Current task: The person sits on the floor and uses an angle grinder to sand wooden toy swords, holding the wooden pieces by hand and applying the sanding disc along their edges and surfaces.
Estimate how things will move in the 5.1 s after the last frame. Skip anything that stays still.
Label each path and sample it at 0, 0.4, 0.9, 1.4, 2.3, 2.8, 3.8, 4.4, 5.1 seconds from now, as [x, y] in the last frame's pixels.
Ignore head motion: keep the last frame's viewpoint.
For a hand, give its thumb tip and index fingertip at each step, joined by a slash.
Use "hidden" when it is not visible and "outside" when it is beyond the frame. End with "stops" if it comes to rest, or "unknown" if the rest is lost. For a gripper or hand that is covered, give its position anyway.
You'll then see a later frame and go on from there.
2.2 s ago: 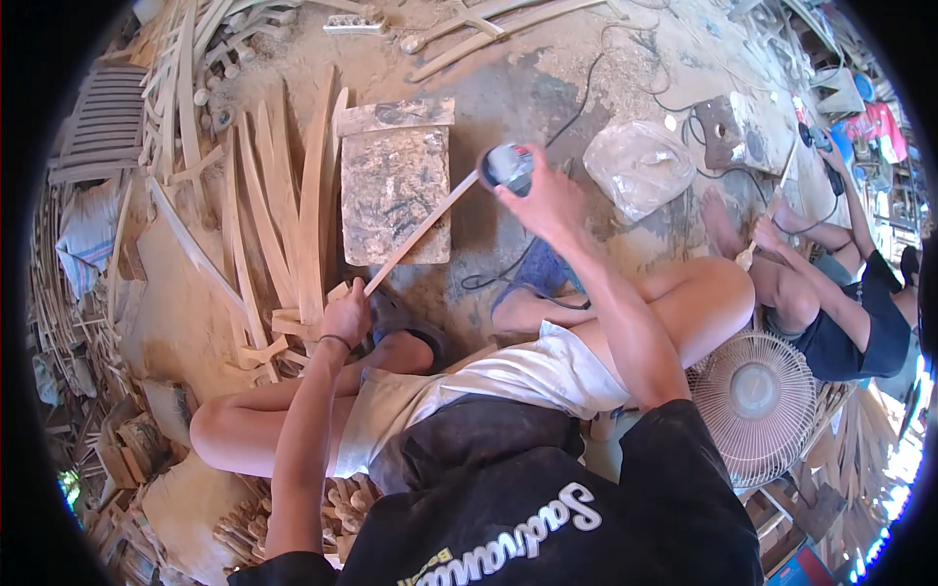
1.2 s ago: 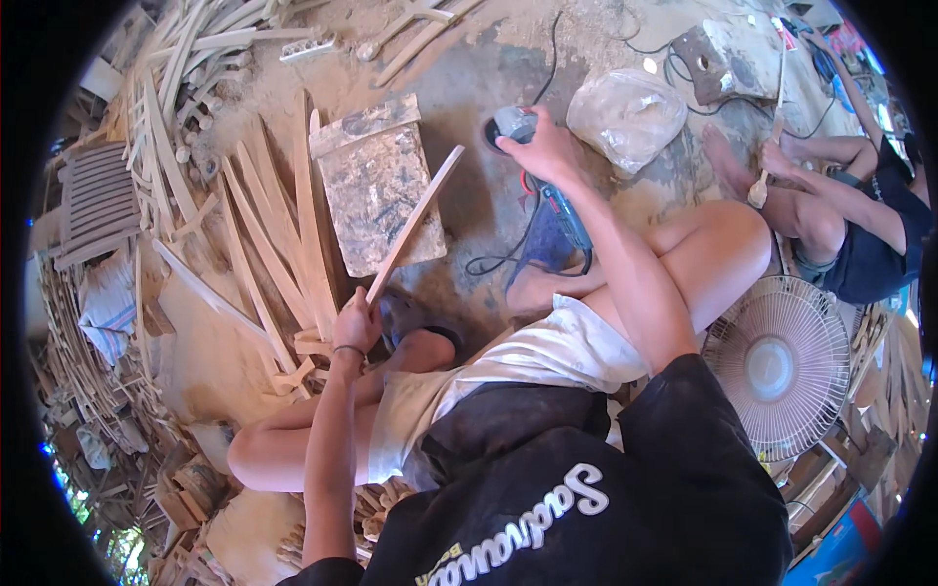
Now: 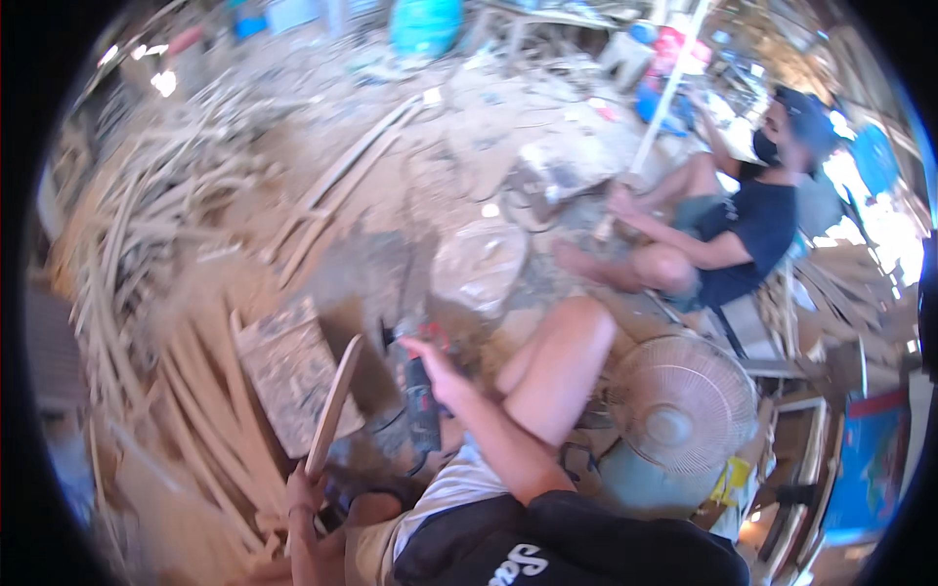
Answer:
angle grinder with sanding disc: [419, 384] [415, 370] [456, 333] [451, 337] [439, 326] [457, 314] [458, 364] [455, 366] [425, 354]
wooden toy sword: [318, 451] [324, 433] [319, 428] [319, 447] outside [337, 474] [326, 453] [329, 454] [332, 458]
left hand: [326, 472]/[310, 460] [327, 458]/[310, 450] [324, 453]/[309, 444] [316, 470]/[300, 468] unknown
right hand: [400, 334]/[402, 349] [387, 324]/[399, 333] [407, 295]/[430, 264] [403, 300]/[431, 263] [402, 288]/[425, 263] [411, 279]/[436, 256] [439, 310]/[442, 323] [420, 326]/[445, 305] [402, 355]/[410, 314]

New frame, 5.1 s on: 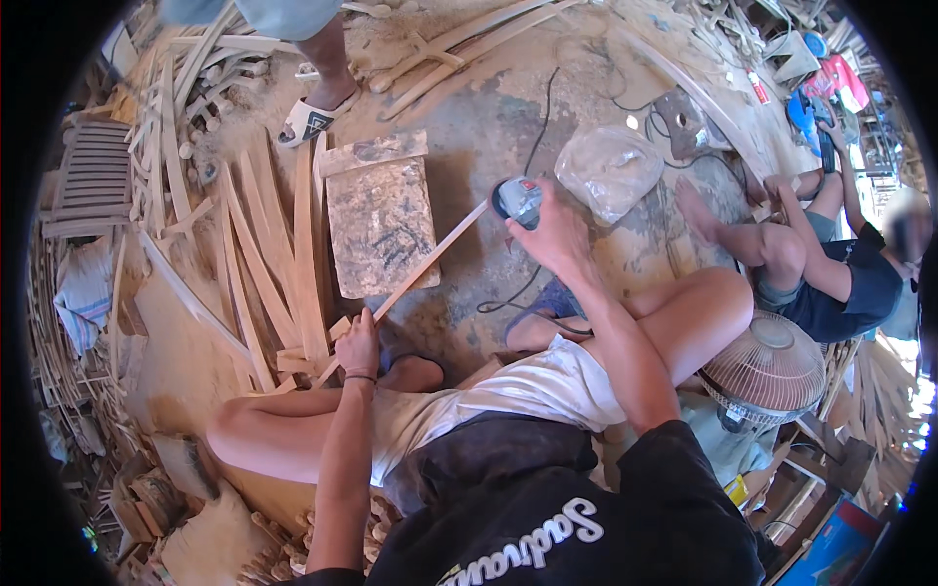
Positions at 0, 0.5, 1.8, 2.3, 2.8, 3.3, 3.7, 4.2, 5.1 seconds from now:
angle grinder with sanding disc: [536, 231] [516, 245] [553, 245] [542, 251] [550, 240] [493, 255] [500, 247] [557, 237] [563, 254]
wooden toy sword: [381, 311] [379, 311] [392, 299] [389, 304] [396, 299] [396, 302] [399, 301] [387, 298] [381, 309]
left hand: [375, 316]/[366, 319] [373, 316]/[365, 318] [398, 315]/[373, 313] [399, 306]/[369, 308] [397, 307]/[387, 310] [394, 310]/[388, 309] [395, 311]/[389, 310] [389, 307]/[374, 298] [385, 324]/[371, 317]
right hand: [511, 223]/[535, 184] [501, 237]/[524, 193] [548, 192]/[561, 197] [551, 194]/[535, 213] [518, 200]/[557, 167] [469, 263]/[484, 213] [482, 249]/[500, 205] [530, 196]/[571, 173] [565, 195]/[567, 202]

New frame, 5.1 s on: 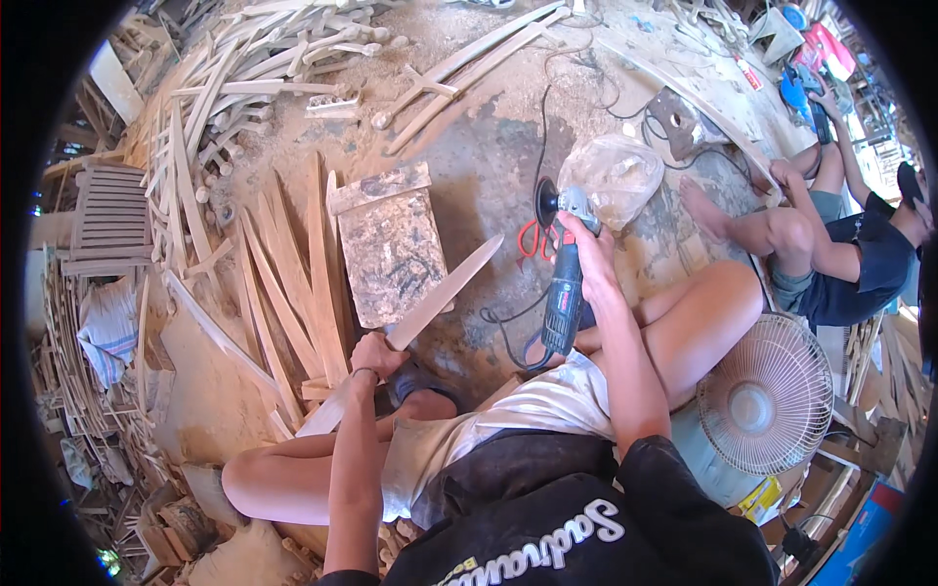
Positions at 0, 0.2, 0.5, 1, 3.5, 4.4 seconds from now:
angle grinder with sanding disc: [567, 267] [567, 262] [556, 262] [522, 258] [511, 291] [526, 282]
wooden toy sword: [399, 337] [392, 333] [302, 319] [110, 372] [65, 374] [125, 396]
left hand: [404, 351]/[390, 346] [399, 347]/[385, 341] [315, 316]/[299, 314] [105, 345]/[108, 357] unknown
right hand: [561, 209]/[565, 215] [562, 204]/[566, 212] [548, 202]/[555, 207] [499, 190]/[512, 196] [466, 273]/[488, 240] [487, 244]/[500, 230]

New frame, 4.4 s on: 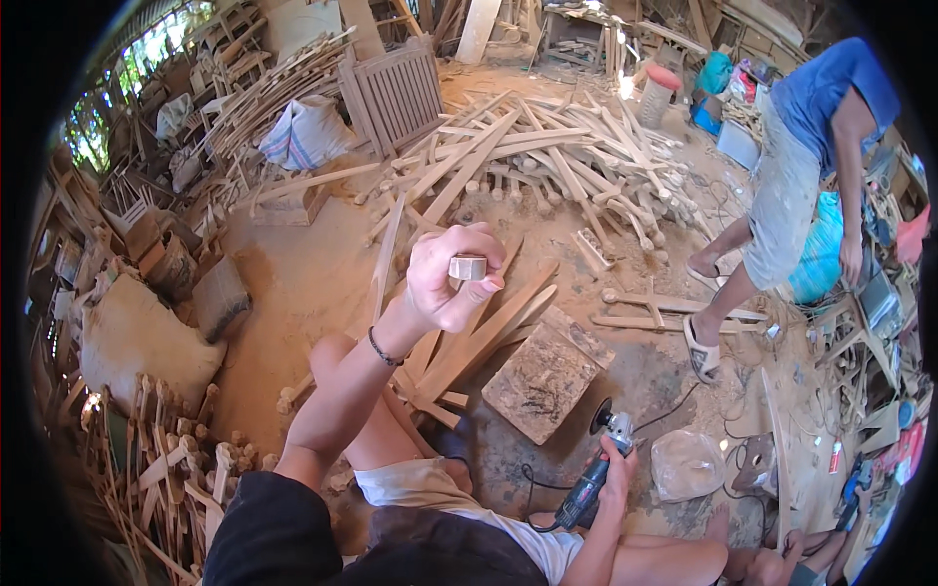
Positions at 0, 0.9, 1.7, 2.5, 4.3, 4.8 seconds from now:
angle grinder with sanding disc: [595, 475] [596, 476] [592, 469] [590, 465] [584, 456] [577, 457]
wooden toy sword: [467, 270] [450, 367] [395, 201] [414, 182] hidden hidden
left hand: [503, 277]/[488, 255] [494, 426]/[478, 430] outside/[397, 2] outside/[396, 1] unknown

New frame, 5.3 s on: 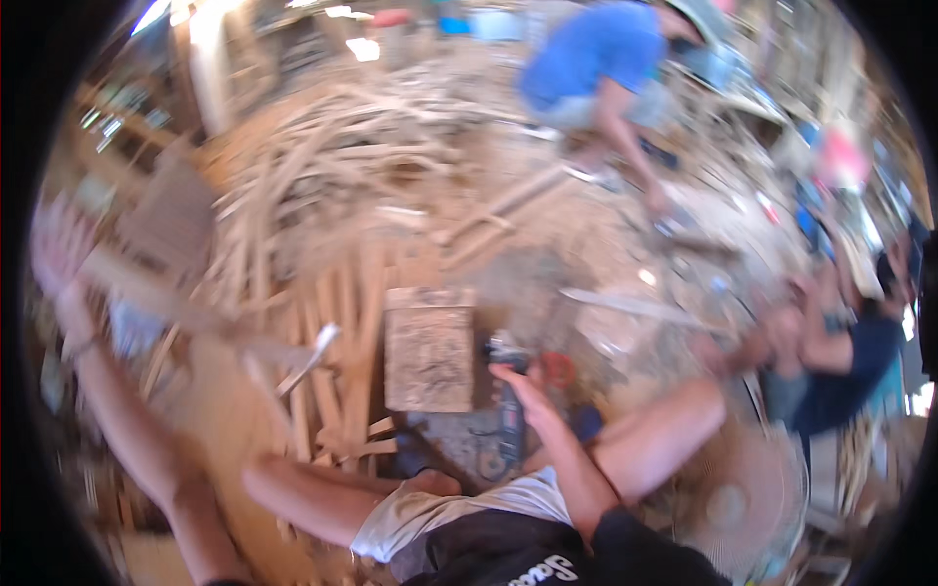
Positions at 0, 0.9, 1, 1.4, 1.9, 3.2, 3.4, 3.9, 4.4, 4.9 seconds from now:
angle grinder with sanding disc: [509, 398] [525, 394] [524, 397] [529, 395] [544, 390] [515, 395] [505, 414] [517, 404] [497, 410] [493, 412]
wooden toy sword: [205, 319] [236, 295] [239, 300] [228, 332] [263, 341] [392, 337] [400, 341] stops
right hand: [499, 365]/[513, 364] [506, 372]/[520, 361] [505, 378]/[520, 363] [510, 365]/[535, 350] [538, 352]/[551, 346] [490, 393]/[505, 351] [485, 414]/[491, 373] [499, 402]/[506, 358] [481, 416]/[478, 372] [477, 418]/[473, 376]

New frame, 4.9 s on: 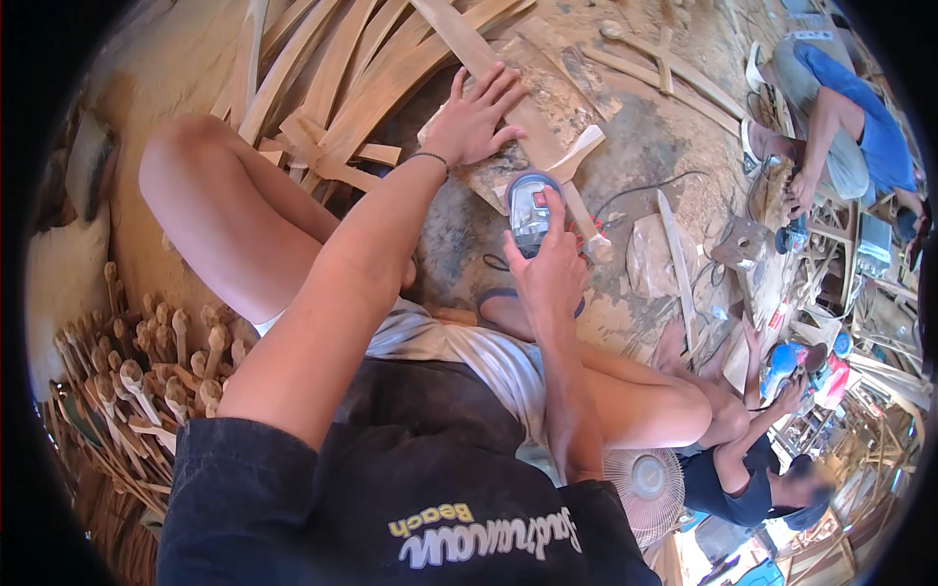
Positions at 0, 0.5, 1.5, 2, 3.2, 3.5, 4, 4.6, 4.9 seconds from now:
right hand: [510, 233]/[551, 186] [509, 234]/[547, 187] [511, 235]/[553, 184] [522, 231]/[566, 185] [519, 232]/[563, 184] [531, 229]/[579, 187] [526, 225]/[572, 181] stops

